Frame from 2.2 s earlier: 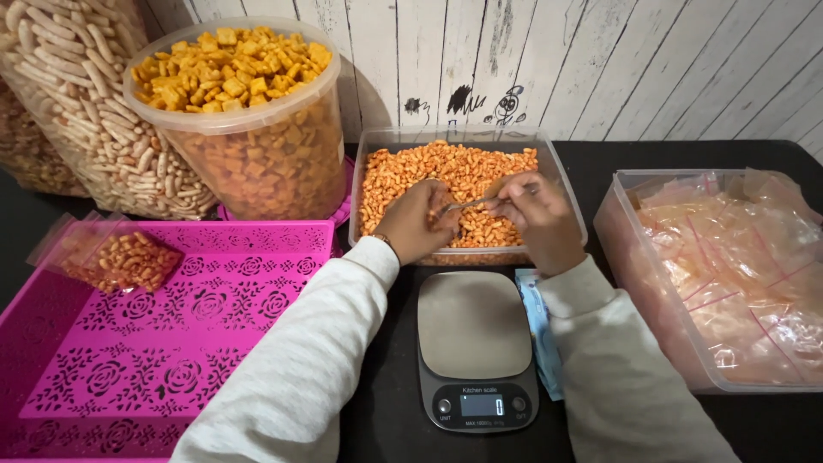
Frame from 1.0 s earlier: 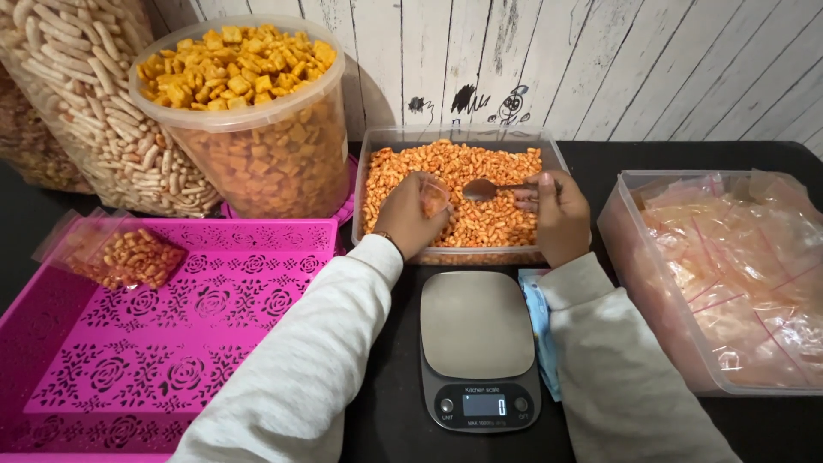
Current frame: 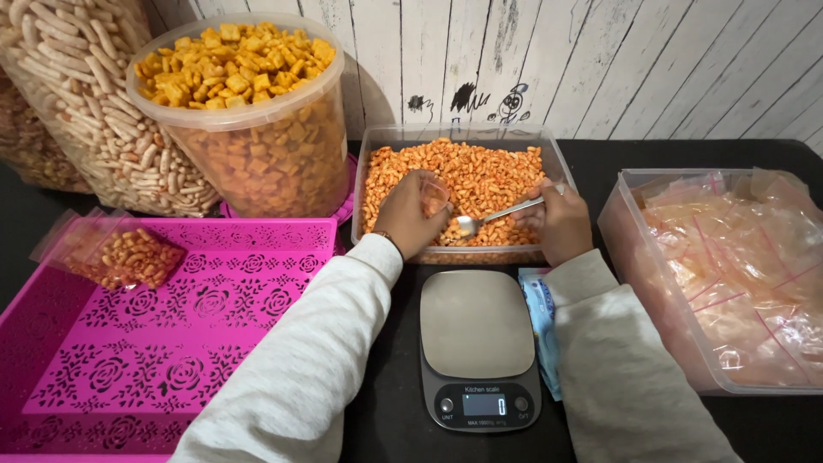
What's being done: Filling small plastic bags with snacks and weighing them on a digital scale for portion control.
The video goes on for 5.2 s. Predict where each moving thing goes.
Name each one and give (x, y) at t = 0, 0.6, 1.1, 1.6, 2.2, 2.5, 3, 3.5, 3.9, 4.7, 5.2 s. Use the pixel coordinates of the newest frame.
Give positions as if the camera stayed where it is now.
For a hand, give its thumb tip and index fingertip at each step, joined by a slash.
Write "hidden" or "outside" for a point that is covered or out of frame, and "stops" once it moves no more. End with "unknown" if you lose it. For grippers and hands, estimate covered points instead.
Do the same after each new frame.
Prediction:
metal spoon: (499, 213) (504, 183) (504, 186) (495, 194) (508, 192) (493, 220) (517, 198) (503, 180) (500, 188) stops
left hand: (451, 210)/(431, 178) (457, 223)/(439, 179) (452, 224)/(440, 180) (460, 232)/(449, 187) (439, 189)/(428, 169) (444, 192)/(422, 169) (454, 209)/(431, 175) (455, 224)/(441, 179) (449, 226)/(443, 181) stops
right hand: (550, 181)/(538, 194) (565, 165)/(554, 174) (560, 166)/(551, 173) (543, 173)/(534, 182) (560, 174)/(543, 178) (539, 187)/(524, 199) (576, 176)/(565, 185) (560, 166)/(546, 172) (547, 173)/(546, 176) (544, 179)/(547, 181) (535, 179)/(534, 181)

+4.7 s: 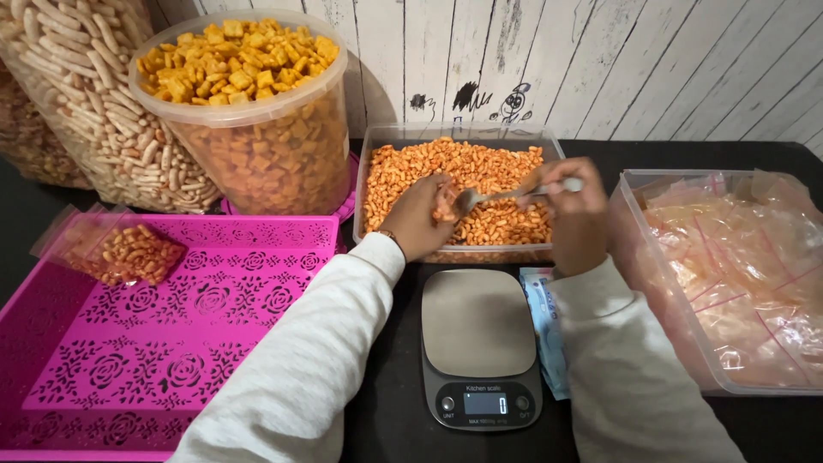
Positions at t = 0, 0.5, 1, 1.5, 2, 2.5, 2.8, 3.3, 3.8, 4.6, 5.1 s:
metal spoon: (507, 194) (501, 192) (527, 179) (523, 204) (541, 217) (559, 231) stops
small zip bag of orange snacks: (445, 207) (446, 207) (445, 205) (446, 195) (447, 200) (462, 215) (461, 219) (464, 231) stops
left hand: (455, 226)/(452, 179) (453, 227)/(452, 178) (446, 226)/(439, 179) (449, 195)/(440, 183) (430, 177)/(444, 161) (472, 193)/(473, 187) (475, 185)/(473, 194) (475, 203)/(471, 211) (464, 185)/(465, 208) (458, 192)/(455, 202) (459, 196)/(458, 207)
right hand: (548, 179)/(550, 180) (539, 178)/(538, 180) (573, 169)/(564, 171) (563, 199)/(550, 193) (498, 197)/(495, 186) (483, 199)/(484, 198) (485, 197)/(483, 200) (482, 206)/(482, 205) (489, 204)/(491, 207) stops

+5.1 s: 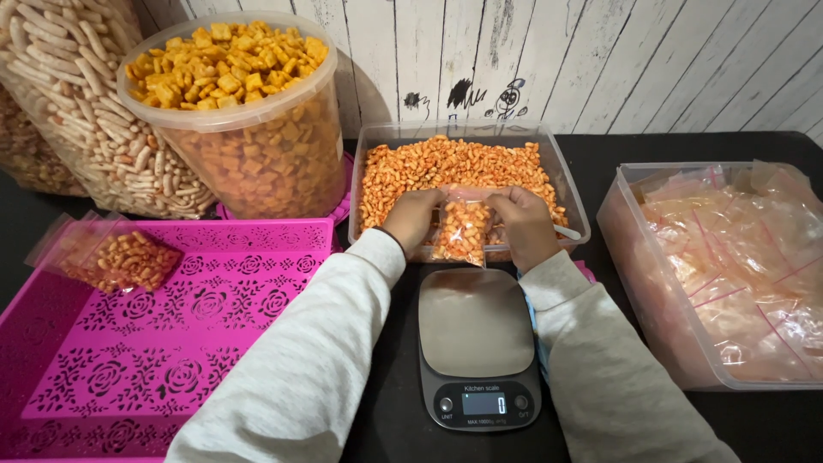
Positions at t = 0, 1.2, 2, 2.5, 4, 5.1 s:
small zip bag of orange snacks: (463, 228) (456, 226) (468, 222) (473, 238) (469, 313) (471, 295)
left hand: (454, 195)/(453, 206) (441, 197)/(442, 197) (470, 196)/(467, 189) (467, 217)/(463, 212) (405, 262)/(406, 249) (460, 264)/(447, 261)
right hand: (489, 201)/(487, 202) (485, 202)/(483, 203) (480, 197)/(486, 194) (494, 227)/(491, 212) (558, 273)/(551, 255) (472, 270)/(470, 259)

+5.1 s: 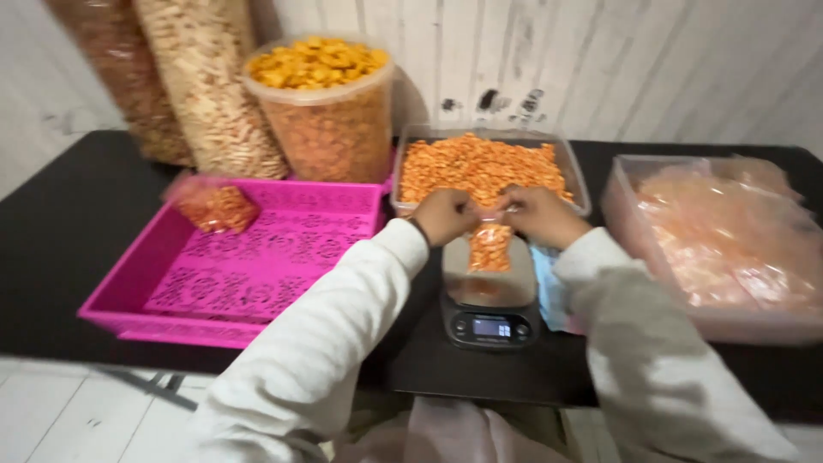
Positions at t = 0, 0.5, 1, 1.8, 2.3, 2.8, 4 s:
small zip bag of orange snacks: (489, 239) (382, 193) (277, 222) (263, 207) (257, 208) (237, 208) (237, 208)
left hand: (482, 216)/(471, 215) (376, 164)/(370, 164) (249, 207)/(250, 204) (240, 198)/(239, 194) (220, 169)/(217, 167) (373, 140)/(369, 137) (685, 215)/(686, 213)
right hand: (490, 216)/(489, 211) (383, 166)/(382, 157) (263, 200)/(266, 199) (260, 225)/(252, 213) (269, 201)/(267, 195) (495, 147)/(493, 139) (712, 216)/(708, 208)

